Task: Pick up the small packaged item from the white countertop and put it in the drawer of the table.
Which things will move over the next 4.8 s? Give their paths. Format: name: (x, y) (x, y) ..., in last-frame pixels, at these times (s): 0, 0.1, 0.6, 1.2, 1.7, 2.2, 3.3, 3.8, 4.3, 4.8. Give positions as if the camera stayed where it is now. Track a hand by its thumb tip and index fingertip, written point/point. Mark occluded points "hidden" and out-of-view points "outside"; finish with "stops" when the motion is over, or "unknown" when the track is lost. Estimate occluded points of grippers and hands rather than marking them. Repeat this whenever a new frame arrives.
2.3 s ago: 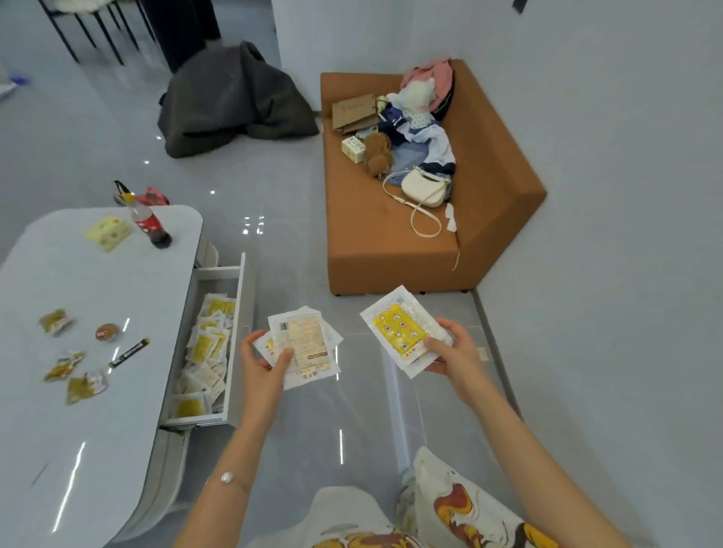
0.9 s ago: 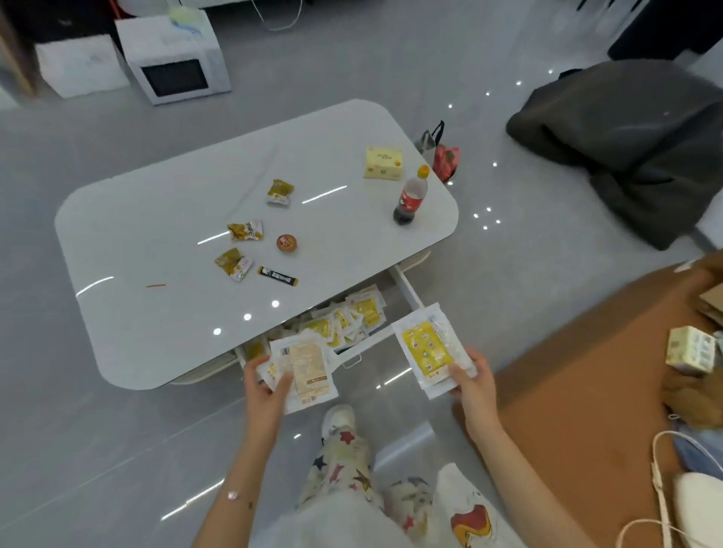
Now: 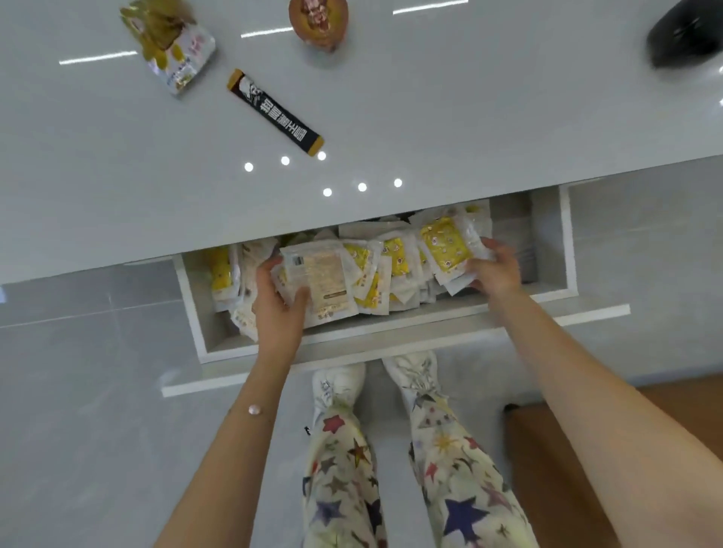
bunch of white sachets with beige printed back: (317, 282) (318, 280) (283, 286) (283, 286) hidden hidden hidden hidden hidden hidden
bunch of white sachets with yellow front: (448, 245) (451, 242) (483, 251) hidden hidden hidden hidden hidden hidden hidden
left hand: (302, 291)/(280, 260) (307, 290)/(282, 254) (301, 328)/(246, 255) unknown
right hand: (466, 268)/(475, 241) (465, 265)/(479, 238) (479, 220)/(503, 145) unknown

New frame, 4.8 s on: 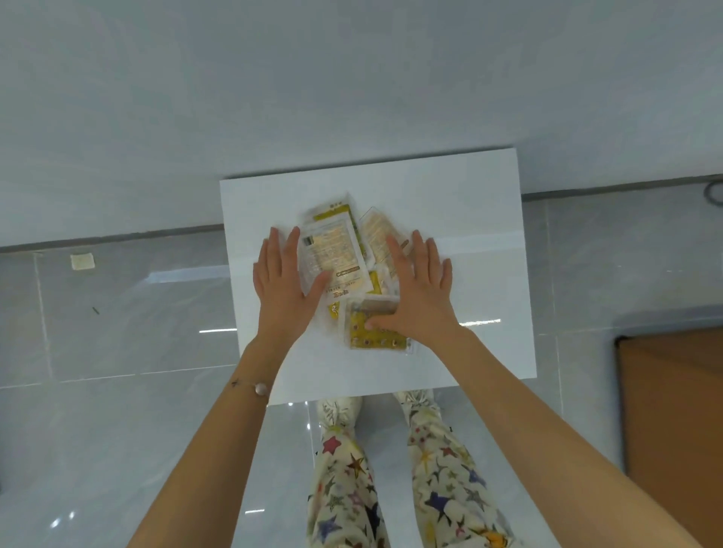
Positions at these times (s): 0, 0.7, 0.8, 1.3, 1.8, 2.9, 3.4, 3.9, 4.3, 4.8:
bunch of white sachets with beige printed back: (334, 254) (341, 290) (340, 295) (330, 320) (282, 353) hidden hidden hidden hidden hidden
fanned bunch of yellow and white sachets: (378, 303) (378, 304) (376, 309) (379, 325) (378, 325) outside hidden hidden hidden hidden
left hand: (328, 267)/(292, 232) (345, 300)/(322, 239) (345, 305)/(323, 237) (332, 324)/(306, 294) (283, 342)/(261, 325) outside unknown
right hand: (361, 318)/(396, 233) (372, 309)/(384, 274) (372, 313)/(377, 290) (372, 318)/(378, 299) (388, 317)/(400, 290) unknown

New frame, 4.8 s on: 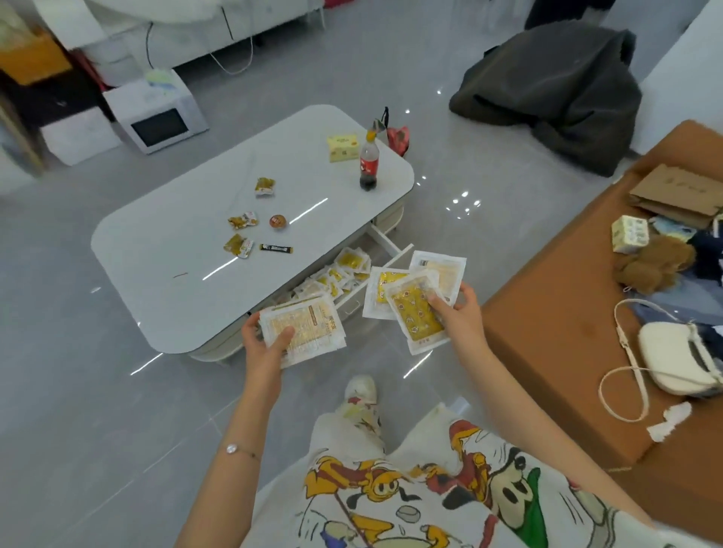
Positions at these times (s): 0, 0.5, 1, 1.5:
bunch of white sachets with beige printed back: (303, 328) (302, 265) (298, 287) (306, 302)
fanned bunch of yellow and white sachets: (417, 299) (404, 221) (370, 230) (353, 265)
left hand: (293, 330)/(266, 313) (294, 266)/(270, 259) (294, 289)/(277, 295) (303, 304)/(289, 308)
right hand: (429, 294)/(447, 281) (412, 213)/(425, 207) (374, 222)/(381, 218) (358, 260)/(361, 255)

